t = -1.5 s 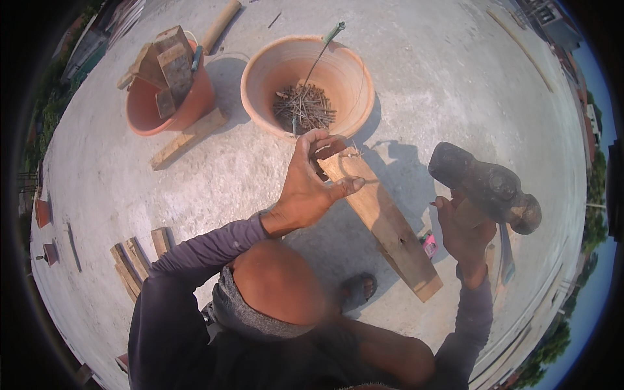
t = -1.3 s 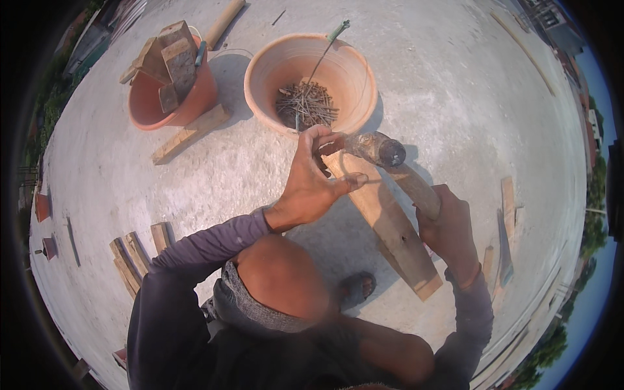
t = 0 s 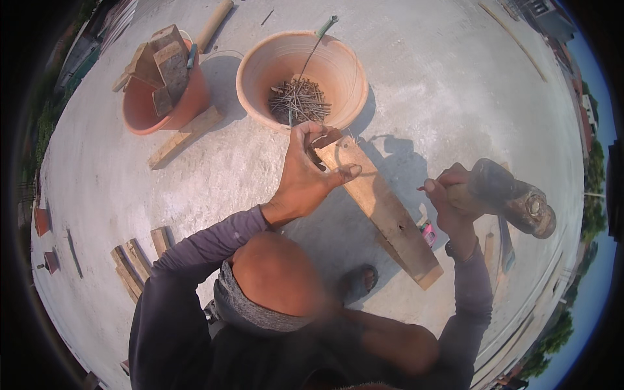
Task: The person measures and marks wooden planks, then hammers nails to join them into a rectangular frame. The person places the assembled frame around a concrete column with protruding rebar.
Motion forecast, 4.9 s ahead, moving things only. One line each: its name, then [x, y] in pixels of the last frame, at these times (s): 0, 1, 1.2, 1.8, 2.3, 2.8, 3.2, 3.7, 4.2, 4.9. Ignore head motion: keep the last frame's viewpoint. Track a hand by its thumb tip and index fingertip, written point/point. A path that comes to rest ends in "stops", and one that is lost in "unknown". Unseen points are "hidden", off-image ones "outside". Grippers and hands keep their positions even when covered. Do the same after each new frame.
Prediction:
wooden-handled hammer: [492, 198] [485, 198] [388, 151] [390, 160] [394, 163] [453, 264] [411, 294] [392, 299] stops
U-shaped wooden plank frame: [380, 207] [383, 209] [385, 210] [384, 212] [388, 215] [375, 217] [306, 276] [318, 285] [336, 262] [332, 259]
left hand: [358, 172]/[325, 129] [360, 171]/[327, 127] [358, 170]/[324, 127] [361, 169]/[327, 129] [364, 169]/[329, 129] [335, 129]/[325, 123] [278, 186]/[280, 179] [287, 210]/[285, 205] [312, 184]/[311, 195] [316, 188]/[313, 191]
right hand: [425, 185]/[431, 181] [417, 175]/[423, 171] [417, 167]/[424, 166] [427, 182]/[427, 171] [420, 183]/[426, 173] [437, 272]/[439, 284] [393, 299]/[392, 304] [402, 270]/[388, 262] [392, 246]/[398, 240] [392, 245]/[394, 241]

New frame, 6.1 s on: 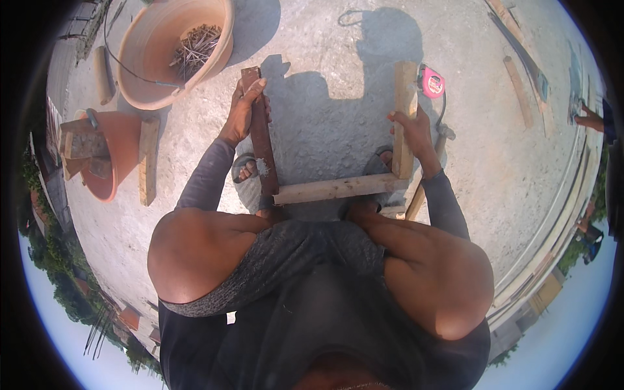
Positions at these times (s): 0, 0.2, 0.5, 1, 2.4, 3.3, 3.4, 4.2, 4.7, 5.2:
U-shaped wooden plank frame: [339, 188] [339, 188] [342, 188] [341, 190] [475, 143] hidden hidden hidden hidden hidden
left hand: [265, 81]/[261, 81] [265, 81]/[262, 81] [267, 82]/[264, 82] [267, 85]/[263, 85] outside/[288, 9] unknown
right hand: [395, 112]/[399, 103] [394, 113]/[398, 103] [392, 115]/[397, 102] [388, 112]/[392, 101] [516, 14]/[496, 27] unknown

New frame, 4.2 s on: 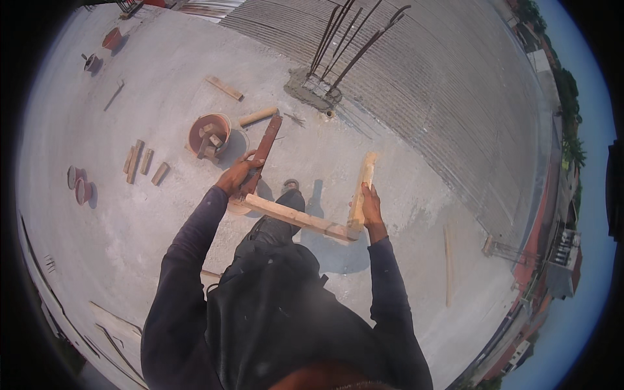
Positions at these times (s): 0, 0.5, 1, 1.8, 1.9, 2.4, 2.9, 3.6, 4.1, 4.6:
U-shaped wooden plank frame: [297, 217] [331, 151] [313, 132] [284, 143] [285, 145] [292, 137] [302, 117] [310, 103] [311, 98] [311, 97]
left hand: [260, 161]/[257, 154] [283, 117]/[286, 123] [273, 117]/[265, 123] [262, 117]/[257, 116] [264, 119]/[260, 118] [271, 112]/[269, 113] [281, 94]/[278, 94] [289, 82]/[286, 81] stops
right hand: [365, 184]/[361, 185] [368, 135]/[371, 140] [336, 115]/[338, 119] [337, 116]/[339, 112] [337, 115]/[340, 110] [347, 106]/[350, 99] [347, 107]/[347, 104] [350, 86]/[352, 87] [348, 82]/[350, 81] [348, 81]/[351, 81]

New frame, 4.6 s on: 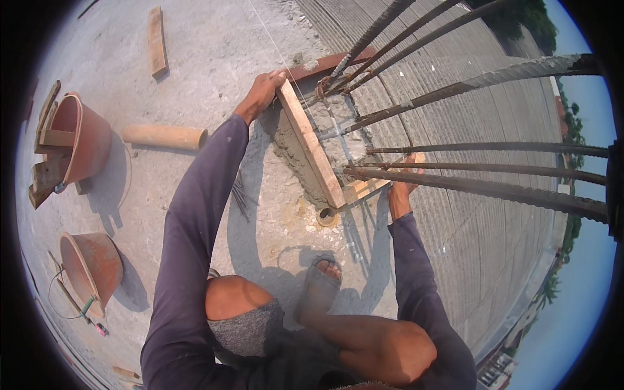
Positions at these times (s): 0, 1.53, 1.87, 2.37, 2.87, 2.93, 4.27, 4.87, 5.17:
left hand: [286, 75]/[289, 74] [285, 100]/[267, 95] [307, 139]/[279, 122] [304, 142]/[284, 124] [305, 139]/[286, 123] [301, 134]/[282, 121] [291, 93]/[292, 75] [294, 97]/[296, 74] [295, 102]/[275, 74]
right hand: [411, 156]/[415, 157] [409, 151]/[411, 157] [399, 149]/[402, 158] [394, 146]/[400, 154] [408, 159]/[414, 166] [410, 170]/[417, 172] [384, 175]/[382, 174] [379, 183]/[378, 180] [439, 171]/[443, 169]

